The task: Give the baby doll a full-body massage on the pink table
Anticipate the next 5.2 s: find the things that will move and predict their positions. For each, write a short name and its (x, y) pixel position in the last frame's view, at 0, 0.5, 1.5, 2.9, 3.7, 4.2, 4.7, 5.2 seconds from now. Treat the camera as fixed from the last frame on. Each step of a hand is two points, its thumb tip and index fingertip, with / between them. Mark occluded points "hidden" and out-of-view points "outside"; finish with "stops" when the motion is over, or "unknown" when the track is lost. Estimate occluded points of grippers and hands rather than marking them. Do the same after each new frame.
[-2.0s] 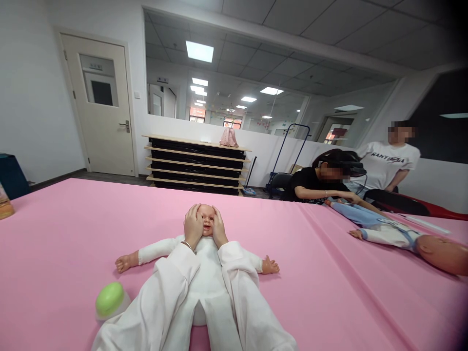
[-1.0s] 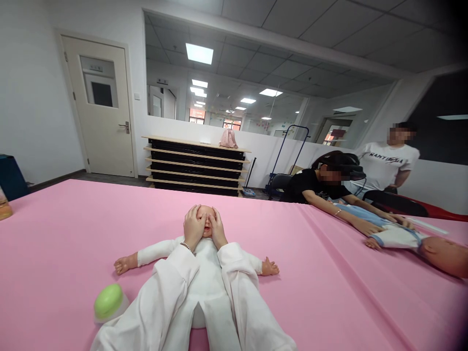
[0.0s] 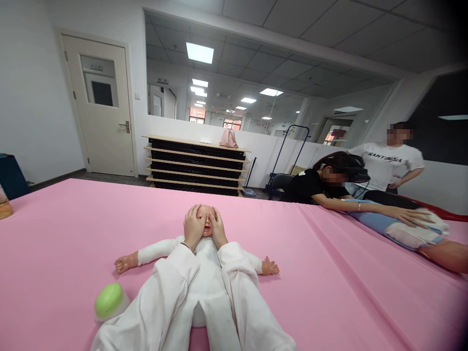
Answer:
left hand: (204, 212)/(201, 205) (205, 213)/(201, 205) (198, 214)/(201, 205) (205, 227)/(198, 211) (206, 230)/(198, 212) (206, 230)/(198, 212) (206, 229)/(198, 212) (202, 224)/(198, 211)
right hand: (211, 213)/(212, 206) (209, 213)/(212, 207) (215, 216)/(212, 207) (212, 227)/(217, 214) (209, 230)/(217, 214) (209, 231)/(216, 214) (209, 231)/(217, 214) (212, 228)/(216, 215)

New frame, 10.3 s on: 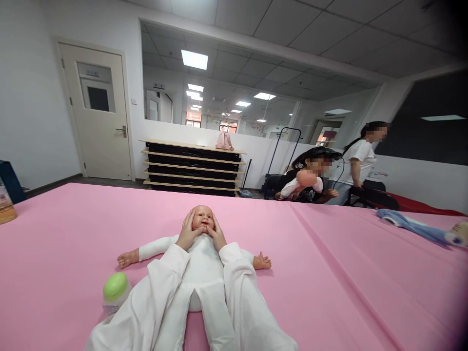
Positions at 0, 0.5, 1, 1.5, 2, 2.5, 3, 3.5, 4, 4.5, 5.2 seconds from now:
small white bottle with green cap: (116, 292) (116, 292) (116, 292) (116, 292) (116, 292) (116, 292) (116, 292) (116, 292) (116, 292) (116, 292) (149, 308)
left hand: (203, 226)/(195, 210) (202, 225)/(195, 210) (202, 224)/(195, 210) (202, 225)/(195, 210) (201, 224)/(196, 210) (199, 222)/(196, 210) (198, 221)/(196, 211) (193, 236)/(193, 226) (174, 289)/(180, 271) (173, 288)/(180, 271) unknown
right hand: (206, 226)/(212, 213) (206, 226)/(212, 212) (206, 226)/(212, 212) (209, 224)/(212, 212) (209, 223)/(212, 212) (209, 223)/(212, 212) (209, 224)/(212, 212) (210, 236)/(215, 223) (223, 296)/(218, 274) (223, 296)/(218, 274) (212, 302)/(201, 286)

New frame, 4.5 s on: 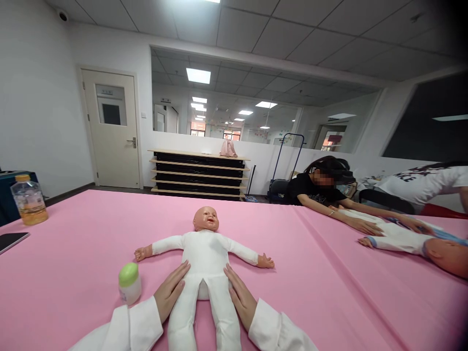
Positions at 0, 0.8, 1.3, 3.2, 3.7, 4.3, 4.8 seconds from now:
small white bottle with green cap: (129, 283) (162, 292) (192, 301) (118, 300) stops
right hand: (228, 286)/(223, 268) (218, 280)/(208, 271) (206, 278)/(178, 292) (207, 291)/(177, 296) (227, 266)/(214, 260) (201, 239)/(190, 241) (200, 245)/(189, 252)

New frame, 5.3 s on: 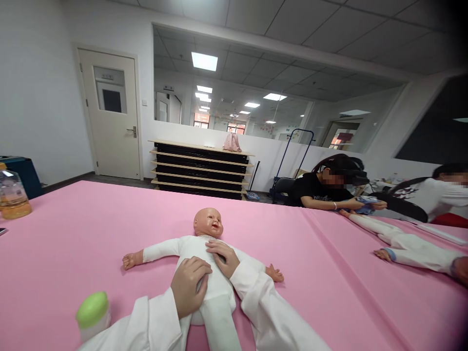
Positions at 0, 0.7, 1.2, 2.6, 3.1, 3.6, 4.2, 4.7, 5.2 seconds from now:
left hand: (206, 277)/(215, 275) (219, 306)/(229, 302) (196, 268)/(202, 265) (198, 271)/(205, 262) (211, 290)/(206, 295) (207, 283)/(219, 275) (209, 296)/(209, 306) (210, 299)/(229, 293) (198, 278)/(207, 279)
right hand: (214, 254)/(206, 253) (183, 257)/(173, 263) (218, 256)/(208, 251) (211, 255)/(202, 249) (206, 263)/(194, 269) (190, 250)/(184, 246) (209, 272)/(196, 276) unknown

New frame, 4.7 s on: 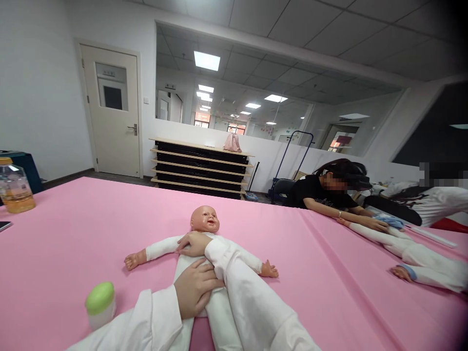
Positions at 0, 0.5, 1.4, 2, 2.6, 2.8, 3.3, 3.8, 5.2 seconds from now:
left hand: (211, 292)/(229, 287) (199, 272)/(208, 274) (205, 274)/(215, 268) (214, 298)/(228, 299) (204, 274)/(210, 268) (207, 279)/(204, 286) (216, 297)/(226, 298) (202, 272)/(209, 258) (183, 247)/(186, 235)

